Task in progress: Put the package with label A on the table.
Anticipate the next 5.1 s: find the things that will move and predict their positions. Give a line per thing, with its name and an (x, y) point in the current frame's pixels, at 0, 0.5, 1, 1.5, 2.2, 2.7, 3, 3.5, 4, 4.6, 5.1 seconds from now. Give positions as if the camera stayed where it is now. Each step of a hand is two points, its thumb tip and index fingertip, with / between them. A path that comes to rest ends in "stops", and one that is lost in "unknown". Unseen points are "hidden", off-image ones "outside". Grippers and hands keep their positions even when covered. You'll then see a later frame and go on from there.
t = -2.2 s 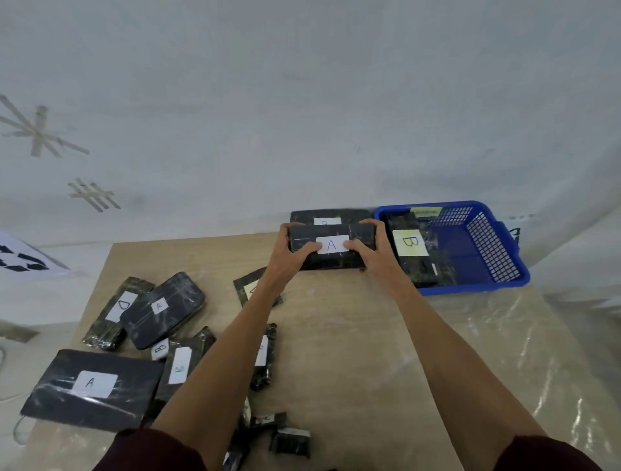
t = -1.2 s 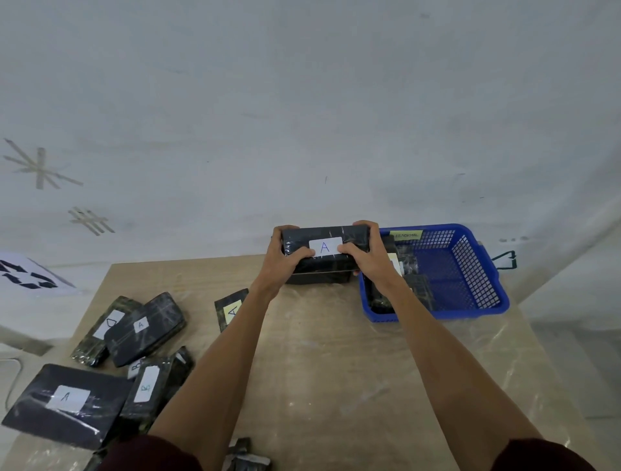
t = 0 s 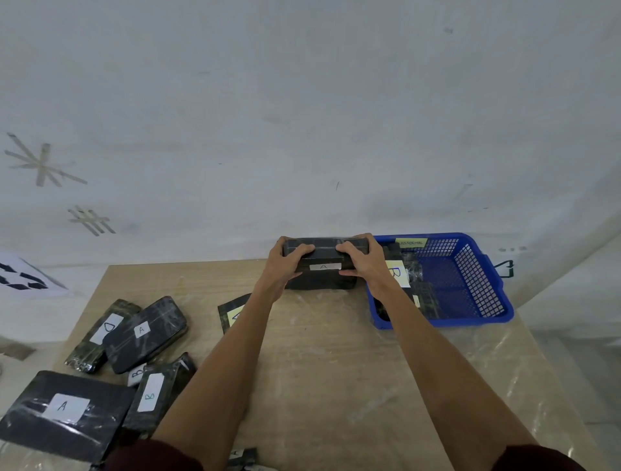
left hand: (312, 245)/(302, 248) (312, 241)/(301, 243) (310, 244)/(302, 240) (309, 244)/(293, 230) (311, 244)/(296, 236) (310, 246)/(295, 229) (312, 250)/(302, 228) (313, 238)/(308, 243) (312, 234)/(298, 238) (317, 234)/(306, 236) (327, 237)/(305, 241)
right hand: (336, 246)/(349, 243) (340, 243)/(351, 239) (342, 239)/(344, 246) (347, 249)/(358, 232) (342, 244)/(361, 229) (342, 245)/(360, 228) (348, 236)/(353, 242) (347, 235)/(350, 236) (340, 235)/(349, 233) (346, 235)/(355, 232) (335, 265)/(340, 243)

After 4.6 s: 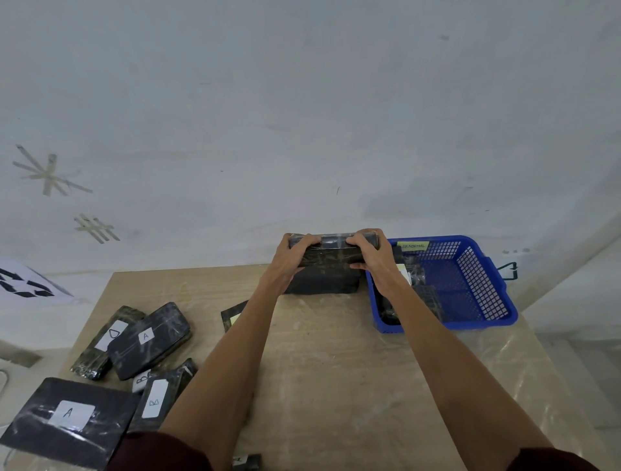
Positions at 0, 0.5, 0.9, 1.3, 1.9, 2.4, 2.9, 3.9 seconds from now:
left hand: (318, 239)/(308, 241) (329, 242)/(307, 246) (322, 229)/(326, 230) (325, 236)/(326, 232) (322, 231)/(326, 229) (322, 232)/(326, 230) (305, 233)/(302, 240) (301, 232)/(311, 249)
right hand: (347, 239)/(356, 236) (337, 270)/(342, 247) (341, 274)/(346, 252) (335, 272)/(339, 246) (335, 269)/(339, 242) (336, 269)/(340, 244) (334, 256)/(346, 247) (343, 229)/(334, 226)

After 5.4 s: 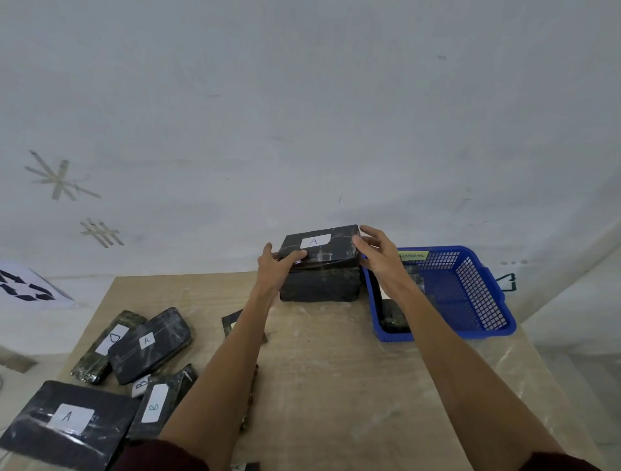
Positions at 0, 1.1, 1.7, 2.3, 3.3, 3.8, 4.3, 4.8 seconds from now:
black rectangular package with white A label: (320, 247) (312, 315) (334, 312) stops
small flat square black package with yellow A label: (233, 323) (233, 323) (233, 323) (233, 323) (233, 323) (247, 327) (243, 328) (255, 310)
left hand: (308, 251)/(275, 247) (289, 315)/(280, 301) (314, 315)/(303, 305) (317, 313)/(301, 300) (310, 317)/(284, 289) (240, 327)/(242, 316) (220, 330)/(225, 319) (219, 326)/(223, 321)
right hand: (355, 237)/(357, 227) (357, 315)/(357, 309) (372, 314)/(377, 306) (373, 314)/(377, 306) (371, 313)/(377, 304) (316, 320)/(315, 322) (264, 335)/(269, 330) (252, 325)/(264, 316)

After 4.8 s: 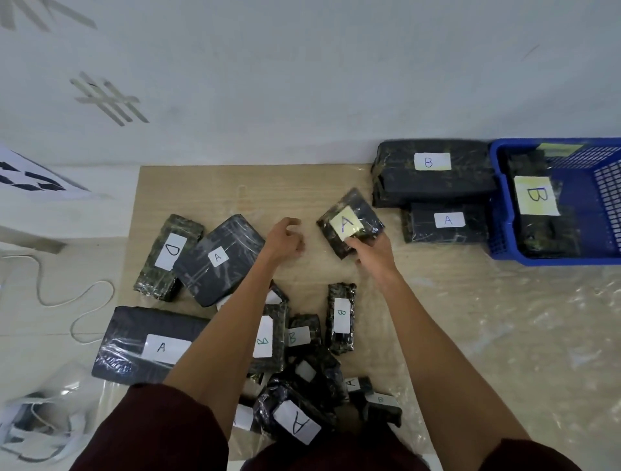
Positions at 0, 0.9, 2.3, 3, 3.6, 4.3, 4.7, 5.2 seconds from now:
small flat square black package with yellow A label: (349, 222) (396, 216) (507, 163) (490, 172) (502, 170) (485, 167) (481, 176) (476, 162)
left hand: (297, 237)/(299, 229) (381, 204)/(380, 199) (502, 168)/(485, 137) (481, 177)/(482, 157) (492, 176)/(496, 155) (478, 174)/(486, 155) (449, 192)/(474, 176) (443, 166)/(442, 146)
right hand: (347, 241)/(356, 228) (420, 223)/(436, 179) (537, 176)/(575, 121) (526, 152)/(510, 156) (539, 145)/(537, 151) (561, 137)/(505, 170) (526, 182)/(528, 183) (530, 175)/(516, 157)

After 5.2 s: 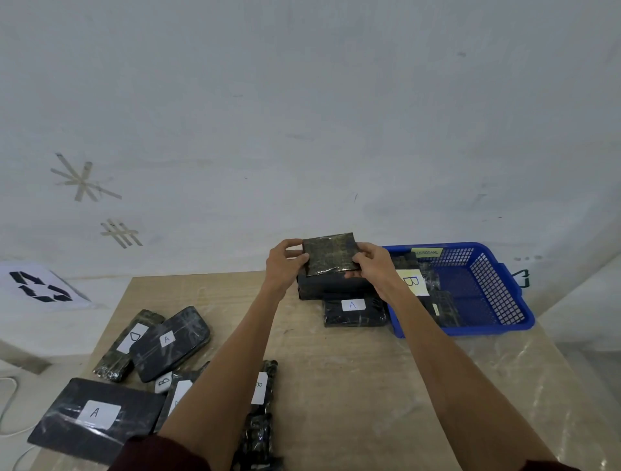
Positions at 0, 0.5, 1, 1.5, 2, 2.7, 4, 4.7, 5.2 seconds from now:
left hand: (305, 256)/(303, 245) (315, 258)/(311, 248) (314, 257)/(309, 248) (315, 255)/(310, 246) (313, 256)/(308, 244) (319, 261)/(315, 252) (315, 256)/(317, 248) (318, 259)/(318, 248) (322, 258)/(325, 246)
right hand: (356, 258)/(352, 250) (337, 259)/(346, 235) (337, 255)/(344, 233) (340, 255)/(348, 230) (352, 242)/(350, 245) (337, 248)/(342, 248) (343, 257)/(344, 254) (348, 254)/(343, 256) (344, 241)/(344, 254)

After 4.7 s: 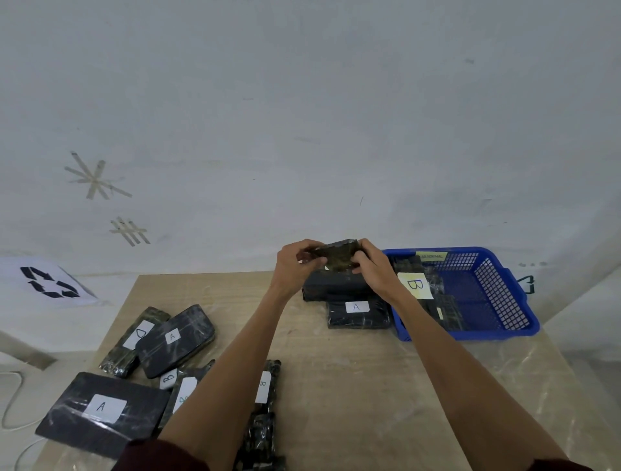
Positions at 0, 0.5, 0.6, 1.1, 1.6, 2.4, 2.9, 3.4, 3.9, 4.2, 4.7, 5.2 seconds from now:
small flat square black package with yellow A label: (337, 254) (338, 256) (339, 256) (340, 254) (342, 249) (335, 254) (339, 256) (339, 258) (335, 257) (328, 272) (329, 284) (344, 260)
left hand: (324, 259)/(324, 249) (327, 259)/(331, 247) (328, 260)/(331, 248) (330, 257)/(332, 246) (322, 248)/(319, 240) (312, 251)/(319, 255) (333, 243)/(332, 255) (334, 242)/(337, 254) (322, 253)/(324, 254) (301, 271)/(302, 267) (308, 289)/(307, 288) (307, 277)/(301, 273)
right hand: (354, 255)/(349, 257) (350, 243)/(349, 255) (350, 242)/(351, 254) (351, 242)/(350, 255) (356, 260)/(359, 256) (341, 253)/(340, 249) (346, 248)/(344, 246) (348, 245)/(343, 257) (347, 256)/(348, 247) (349, 275)/(351, 259) (343, 292)/(348, 286) (358, 263)/(364, 257)

